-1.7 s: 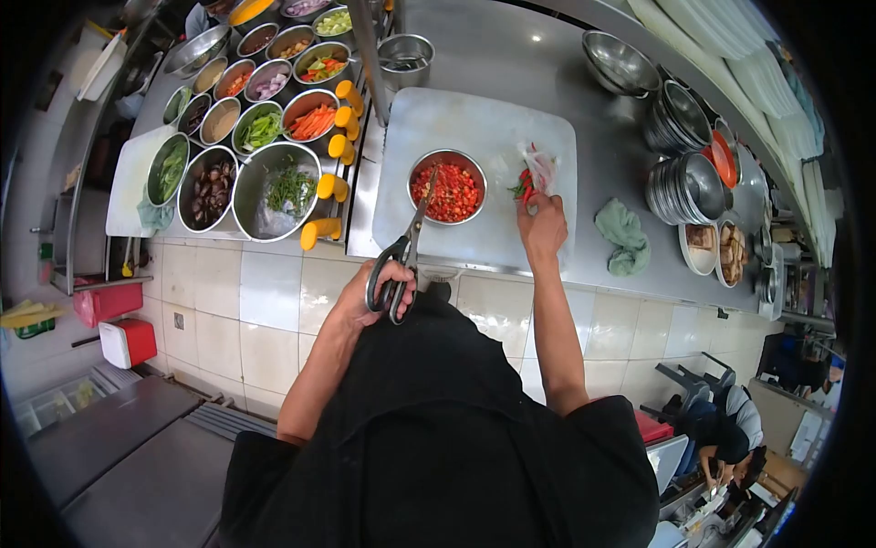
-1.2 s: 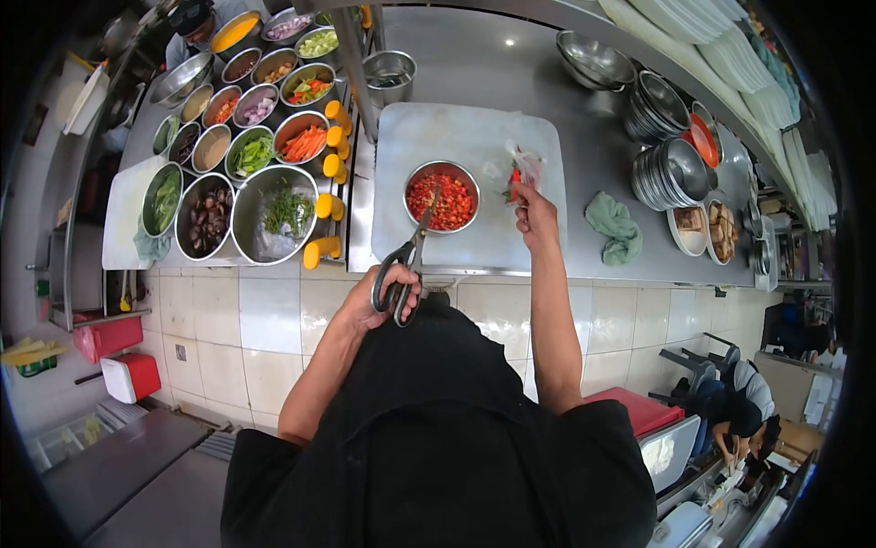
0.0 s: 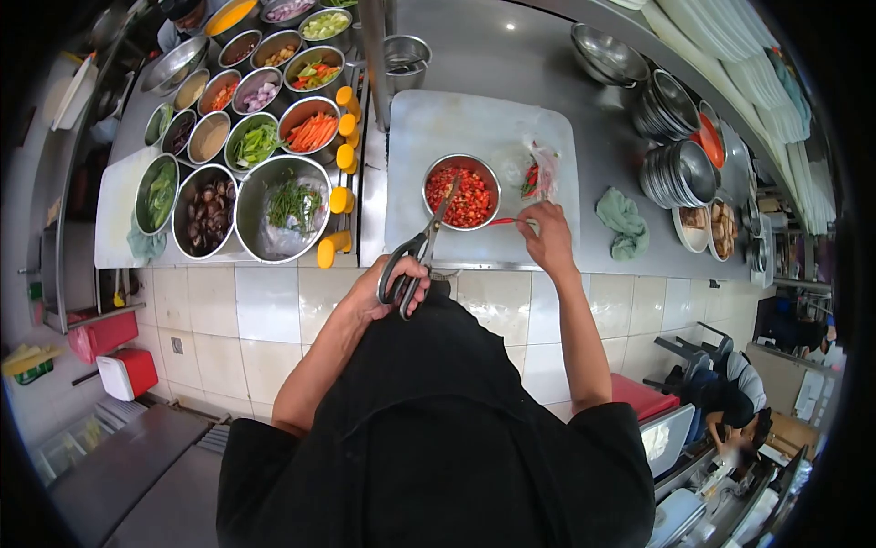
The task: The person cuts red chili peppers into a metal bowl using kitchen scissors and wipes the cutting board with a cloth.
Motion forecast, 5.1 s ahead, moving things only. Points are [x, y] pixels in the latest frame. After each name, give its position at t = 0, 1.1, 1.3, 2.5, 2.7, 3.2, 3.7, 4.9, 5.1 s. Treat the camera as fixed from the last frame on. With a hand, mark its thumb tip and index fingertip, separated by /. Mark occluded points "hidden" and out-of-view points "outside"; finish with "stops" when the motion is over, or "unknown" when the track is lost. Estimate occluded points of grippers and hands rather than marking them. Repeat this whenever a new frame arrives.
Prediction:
black-handled kitchen scissors: [424, 242] [429, 249] [431, 248] [437, 254] stops
red chili pepper: [505, 221] [477, 199] [474, 200] [473, 202] [473, 201] [470, 200] [471, 202] [466, 208] [466, 208]
left hand: [422, 267]/[424, 279] [430, 255]/[434, 277] [431, 261]/[438, 287] [437, 266]/[444, 293] [442, 261]/[446, 284] [439, 264]/[443, 285] [435, 268]/[441, 290] [441, 269]/[446, 290] [441, 273]/[440, 290]
right hand: [525, 224]/[527, 219] [503, 212]/[506, 206] [500, 211]/[503, 205] [492, 208]/[494, 203] [487, 208]/[488, 203] [488, 207]/[488, 202] [485, 210]/[485, 204] stops

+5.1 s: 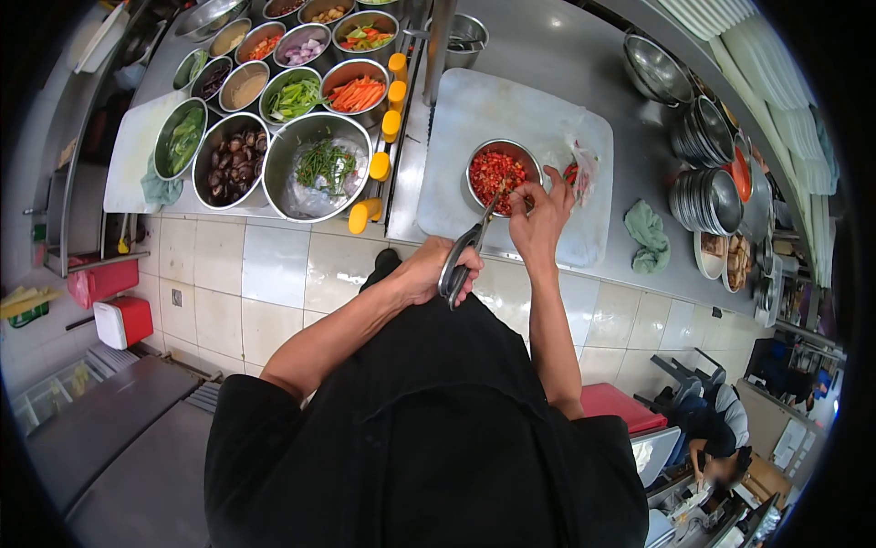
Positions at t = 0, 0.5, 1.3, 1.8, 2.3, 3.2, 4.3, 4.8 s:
black-handled kitchen scissors: [478, 234] [478, 237] [467, 231] [467, 226] [462, 223] [466, 221] stops
red chili pepper: hidden hidden hidden [572, 176] [575, 180] [560, 206] [550, 223] [573, 212]
left hand: [479, 256]/[475, 273] [483, 259]/[477, 275] [465, 254]/[463, 268] [461, 249]/[461, 262] [459, 247]/[459, 261] [462, 243]/[463, 256] stops
right hand: [520, 200]/[521, 195] [518, 200]/[518, 194] [532, 130]/[535, 119] [566, 183]/[572, 187] [582, 194]/[584, 193] [562, 227]/[565, 231] [562, 240]/[560, 252] [588, 230]/[583, 230]

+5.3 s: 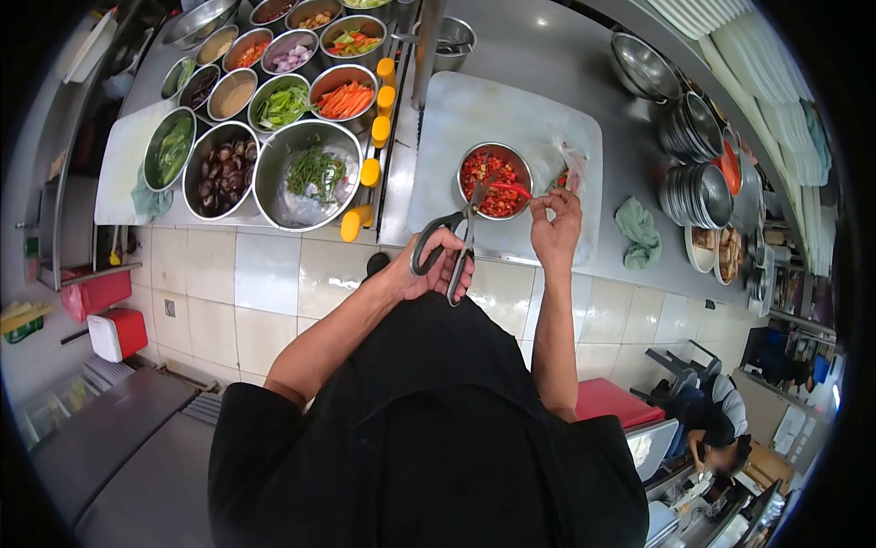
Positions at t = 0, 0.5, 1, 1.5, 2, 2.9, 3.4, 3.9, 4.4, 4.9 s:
red chili pepper: [513, 188] [513, 185] [512, 188] [508, 192] [504, 192] [505, 196] [499, 198] stops
left hand: [456, 240]/[470, 270] [459, 246]/[465, 272] [465, 253]/[466, 274] stops
right hand: [537, 204]/[537, 203] [538, 202]/[537, 202] [536, 205]/[534, 204] [530, 206]/[528, 203] [525, 206]/[524, 202] [520, 205]/[520, 200] [514, 203]/[514, 199] stops

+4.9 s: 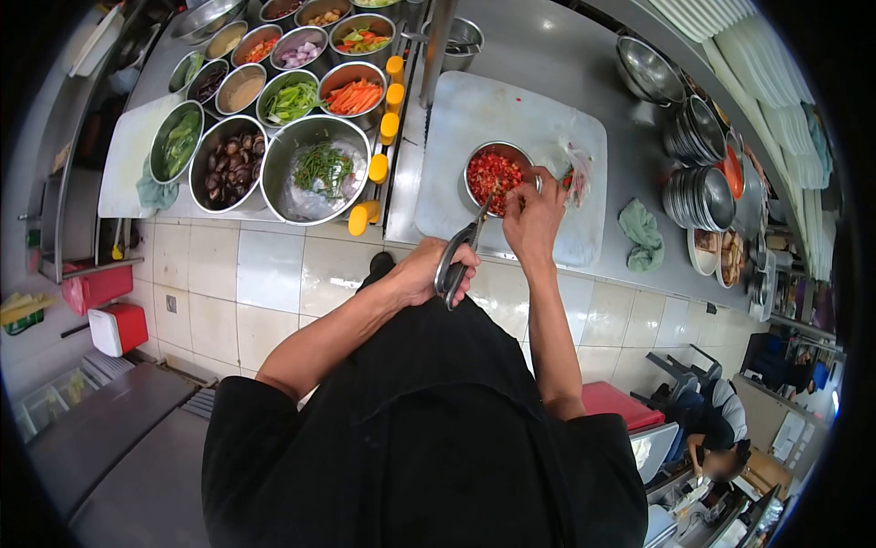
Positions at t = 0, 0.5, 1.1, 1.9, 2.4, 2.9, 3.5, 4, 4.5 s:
black-handled kitchen scissors: [471, 237] [475, 237] [460, 238] [462, 228] [460, 224] stops
red chili pepper: hidden hidden hidden hidden hidden [569, 182] [570, 182] [555, 203] [563, 206]
small red chili piece: [519, 99] [519, 99] [519, 99] [513, 98] [521, 147] hidden hidden hidden hidden
left hand: [476, 252]/[474, 269] [483, 257]/[475, 271] [473, 251]/[469, 266] [467, 254]/[463, 268] [461, 246]/[461, 263] [456, 247]/[456, 261] stops
right hand: [515, 199]/[516, 194] [519, 195]/[519, 191] [337, 136]/[346, 117] [522, 100]/[513, 94] [528, 145]/[520, 128] [571, 194]/[575, 194] [575, 198]/[579, 200] [567, 222]/[571, 222] [568, 229]/[572, 224]

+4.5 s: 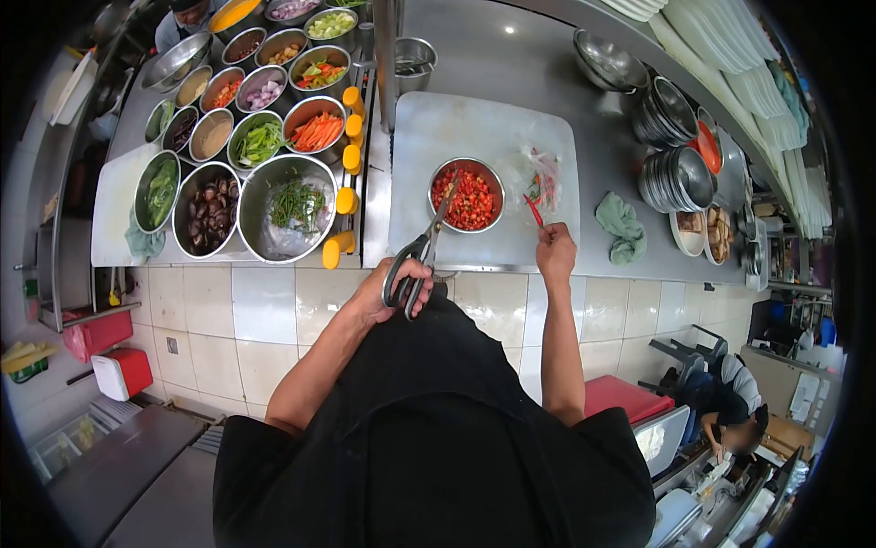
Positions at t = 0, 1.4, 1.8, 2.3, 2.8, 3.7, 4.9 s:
black-handled kitchen scissors: [426, 242] [438, 250] [442, 251] [444, 254] stops
red chili pepper: [535, 211] [484, 208] [485, 208] [482, 207] stops
left hand: [424, 267]/[426, 281] [442, 268]/[443, 285] [444, 266]/[447, 285] [445, 269]/[450, 292] [447, 265]/[452, 293] [448, 269]/[450, 291] [453, 267]/[458, 293]
right hand: [542, 233]/[546, 228] [512, 217]/[513, 213] [512, 214]/[510, 209] [508, 213]/[507, 207] [505, 209]/[503, 205] [507, 207]/[504, 204] [493, 206]/[493, 202]

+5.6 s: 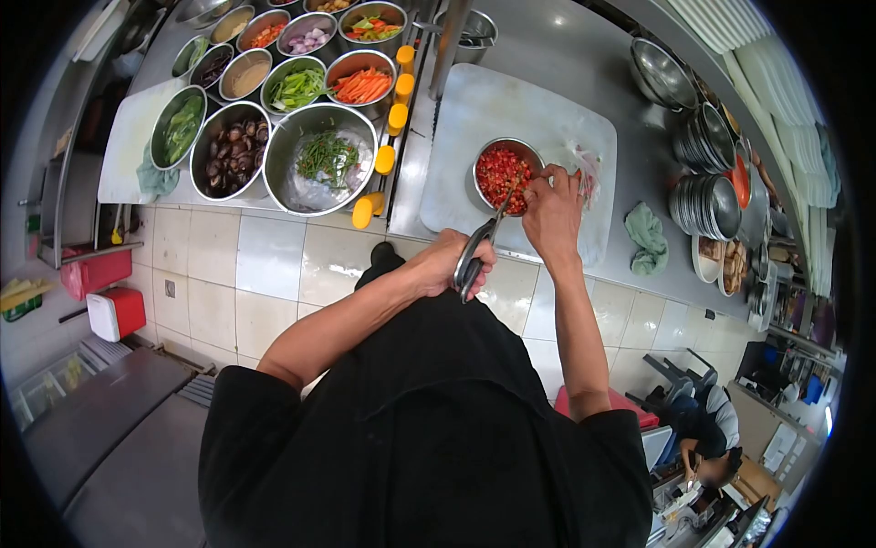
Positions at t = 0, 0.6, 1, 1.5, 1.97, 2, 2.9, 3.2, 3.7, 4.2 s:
black-handled kitchen scissors: [487, 234] [485, 230] [486, 231] [487, 233] [478, 240] [477, 245] [480, 220] stops
red chili pepper: hidden hidden hidden hidden hidden hidden [587, 181] [585, 170] [587, 174] [585, 209]
left hand: [494, 248]/[487, 269] [489, 249]/[483, 266] [493, 249]/[488, 268] [494, 247]/[487, 271] [485, 246]/[489, 266] [484, 246]/[489, 265] [472, 244]/[475, 263] stops
right hand: [534, 193]/[533, 190] [531, 193]/[533, 191] [532, 193]/[529, 191] [531, 195]/[528, 193] [456, 155]/[466, 150] [433, 150]/[445, 143] [580, 197]/[595, 181] [587, 184]/[590, 170] [595, 176]/[598, 170] [597, 226]/[600, 224]

